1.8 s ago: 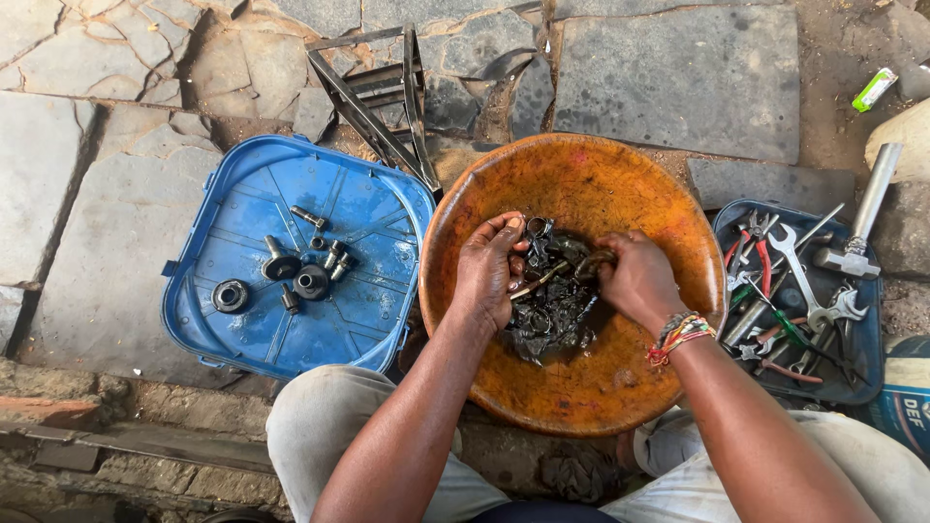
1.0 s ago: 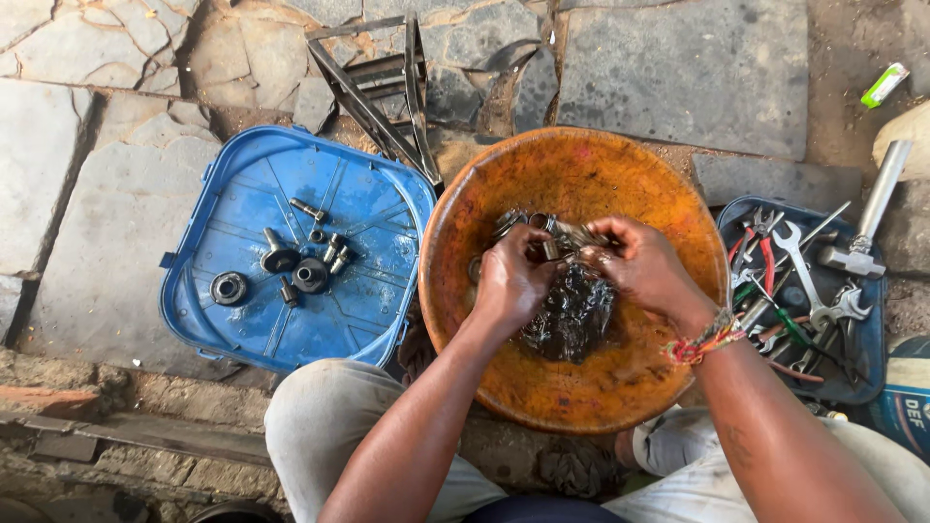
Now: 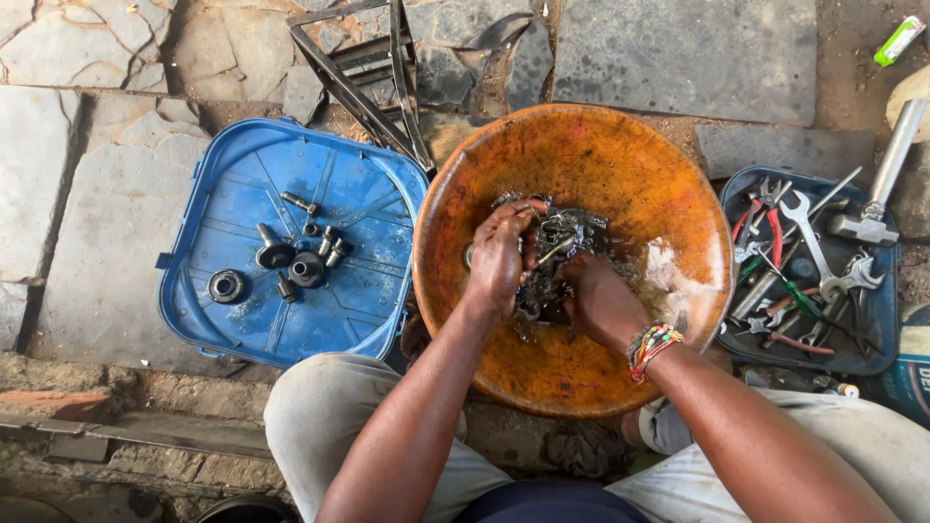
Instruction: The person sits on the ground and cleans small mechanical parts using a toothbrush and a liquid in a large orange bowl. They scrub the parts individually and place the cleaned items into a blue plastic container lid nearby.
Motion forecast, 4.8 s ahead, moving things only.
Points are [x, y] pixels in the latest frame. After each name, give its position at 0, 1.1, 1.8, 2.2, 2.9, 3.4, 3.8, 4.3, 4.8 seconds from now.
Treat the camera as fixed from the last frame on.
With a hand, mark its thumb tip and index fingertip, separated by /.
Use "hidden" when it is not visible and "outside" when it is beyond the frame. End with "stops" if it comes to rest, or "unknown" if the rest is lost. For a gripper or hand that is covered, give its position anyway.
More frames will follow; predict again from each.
metal bolt: [552, 253] [551, 255] [549, 253] [553, 251] [556, 249] [538, 247] [538, 238] [575, 244] [527, 241]
dirty brown rag: [567, 285] [585, 252] [553, 300] [568, 296] [571, 295] [580, 296] stops
left hand: [523, 214]/[543, 213] [535, 221]/[540, 223] [535, 216]/[539, 222] [551, 230]/[544, 222] [563, 234]/[556, 213] [503, 205]/[535, 210] [526, 213]/[536, 213] [569, 239]/[560, 237] [522, 230]/[512, 228]
right hand: [563, 300]/[556, 263] [593, 259]/[585, 256] [551, 308]/[546, 288] [558, 299]/[552, 290] [571, 298]/[568, 286] [565, 250]/[565, 240] [602, 240]/[600, 230] [574, 255]/[566, 205] [527, 281]/[527, 266]

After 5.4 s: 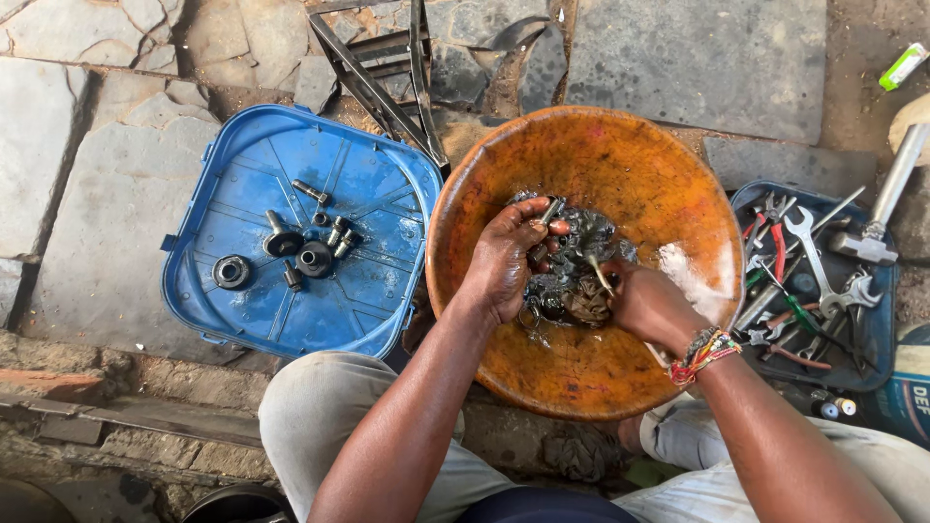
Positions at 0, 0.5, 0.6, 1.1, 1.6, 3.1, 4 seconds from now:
white toothbrush: [610, 292] [599, 237] [618, 237] [619, 223] [594, 232] [620, 272] [622, 265]
left hand: [541, 227]/[546, 206] [561, 230]/[578, 212] [548, 225]/[565, 201] [554, 222]/[562, 195] [562, 231]/[571, 213] [555, 234]/[554, 208] [564, 240]/[558, 214]
right hand: [617, 300]/[599, 260] [623, 254]/[608, 245] [625, 237]/[618, 233] [629, 226]/[640, 236] [603, 235]/[594, 225] [645, 273]/[649, 280] [633, 261]/[628, 268]

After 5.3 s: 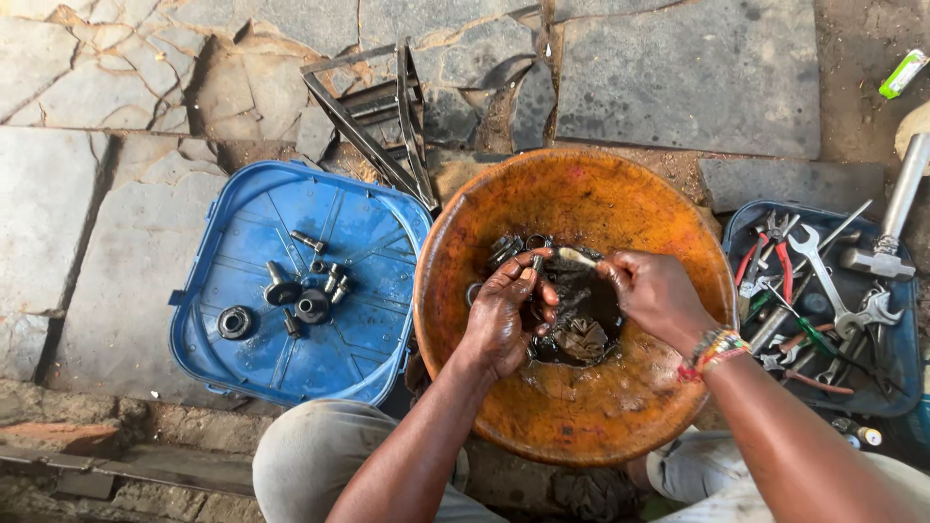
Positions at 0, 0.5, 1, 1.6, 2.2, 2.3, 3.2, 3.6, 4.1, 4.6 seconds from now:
white toothbrush: [596, 264] [575, 263] [596, 281] [577, 275] [570, 281] [590, 275] [578, 277] [593, 294] [566, 267] [591, 290]
left hand: [528, 269]/[547, 253] [525, 261]/[547, 244] [519, 264]/[533, 244] [515, 258]/[539, 245] [499, 249]/[543, 259] [498, 250]/[542, 261] [493, 243]/[537, 255] [501, 251]/[537, 261] [521, 260]/[543, 251] [514, 262]/[542, 250]
right hand: [609, 273]/[601, 270] [593, 270]/[577, 268] [611, 290]/[602, 297] [595, 289]/[584, 286] [584, 287]/[575, 294] [607, 280]/[593, 282] [588, 281]/[596, 290] [602, 297]/[613, 305] [581, 277]/[570, 279] [601, 292]/[602, 300]

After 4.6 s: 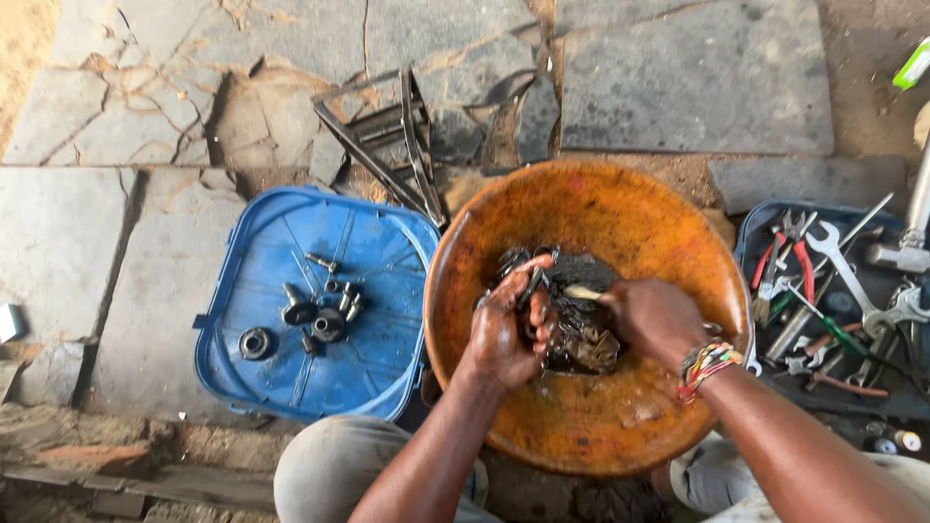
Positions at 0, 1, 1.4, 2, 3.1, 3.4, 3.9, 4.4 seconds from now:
white toothbrush: [602, 296] [592, 298] [588, 280] [597, 295] [614, 301] [581, 296] [599, 275] [616, 321]
left hand: [521, 271]/[548, 259] [518, 269]/[542, 263] [511, 265]/[534, 259] [514, 270]/[539, 265] [562, 288]/[539, 259] [588, 317]/[553, 267] [582, 315]/[544, 263] [571, 308]/[548, 261]
right hand: [612, 298]/[614, 306] [606, 296]/[606, 297] [607, 289]/[601, 294] [608, 296]/[610, 302] [619, 298]/[634, 307] [597, 301]/[587, 295] [613, 284]/[612, 282] [624, 315]/[657, 323]

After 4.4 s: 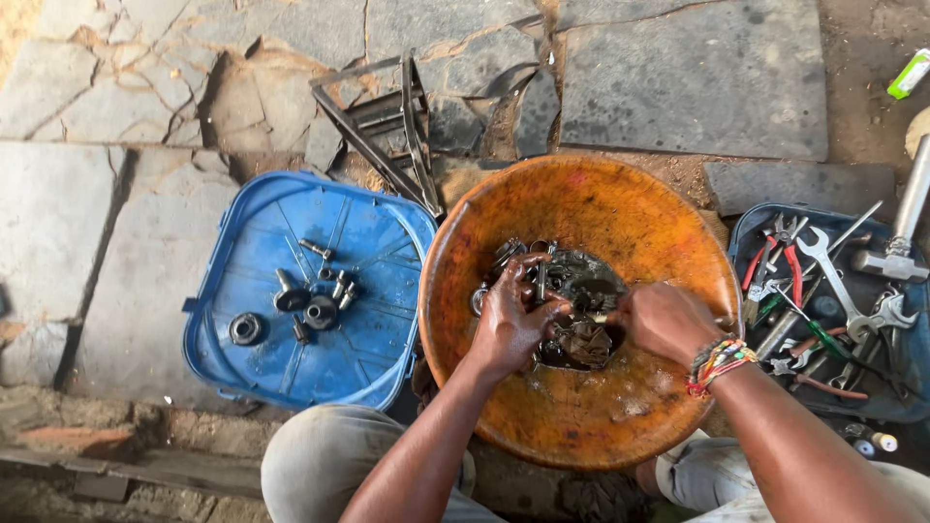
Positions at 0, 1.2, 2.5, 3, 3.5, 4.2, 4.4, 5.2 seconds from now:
metal bolt: [541, 282] [528, 265] [517, 280] [526, 279] stops
white toothbrush: [610, 318] [612, 312] [562, 279] [595, 292] [582, 279] [612, 305] [588, 282] [603, 308]
left hand: [568, 303]/[546, 256] [526, 265]/[542, 251] [500, 259]/[539, 250] [502, 258]/[549, 251] [510, 258]/[544, 254] [497, 250]/[544, 243] stops
right hand: [619, 312]/[651, 321] [610, 311]/[648, 318] [576, 285]/[563, 290] [603, 296]/[612, 299] [603, 287]/[591, 294] [616, 307]/[642, 314] [599, 289]/[614, 307] [606, 307]/[624, 315]

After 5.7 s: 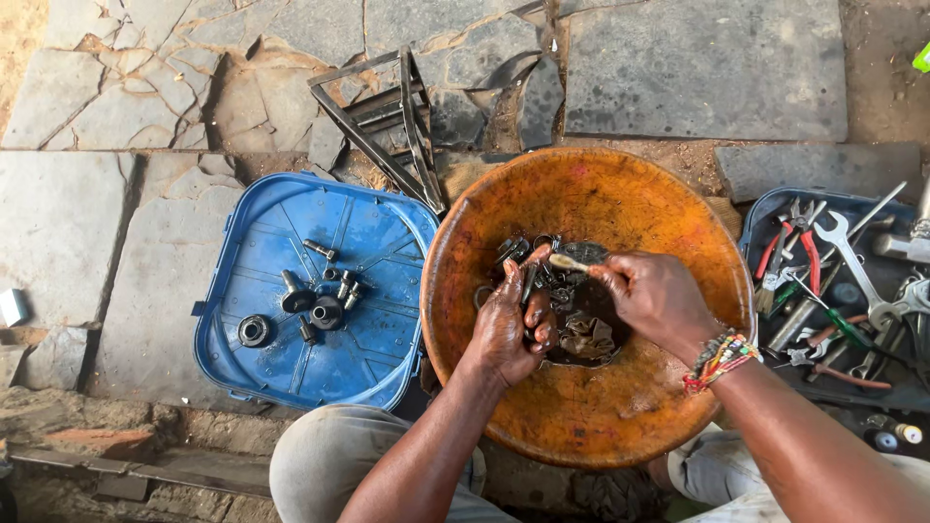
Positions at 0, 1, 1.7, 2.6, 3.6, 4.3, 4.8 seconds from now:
metal bolt: [529, 280] [519, 278] [532, 287] [537, 266] [509, 283] hidden hidden
white toothbrush: [589, 269] [596, 283] [600, 315] stops
left hand: [503, 262]/[546, 250] [489, 254]/[539, 246] [507, 264]/[547, 250] [500, 277]/[498, 259] [524, 297]/[513, 250] [430, 337]/[435, 329] [260, 341]/[257, 336]
right hand: [596, 268]/[594, 265] [603, 284]/[616, 287] [546, 320]/[541, 291] [563, 290]/[551, 269] [554, 302]/[552, 279] [574, 255]/[574, 254] [592, 278]/[589, 271]

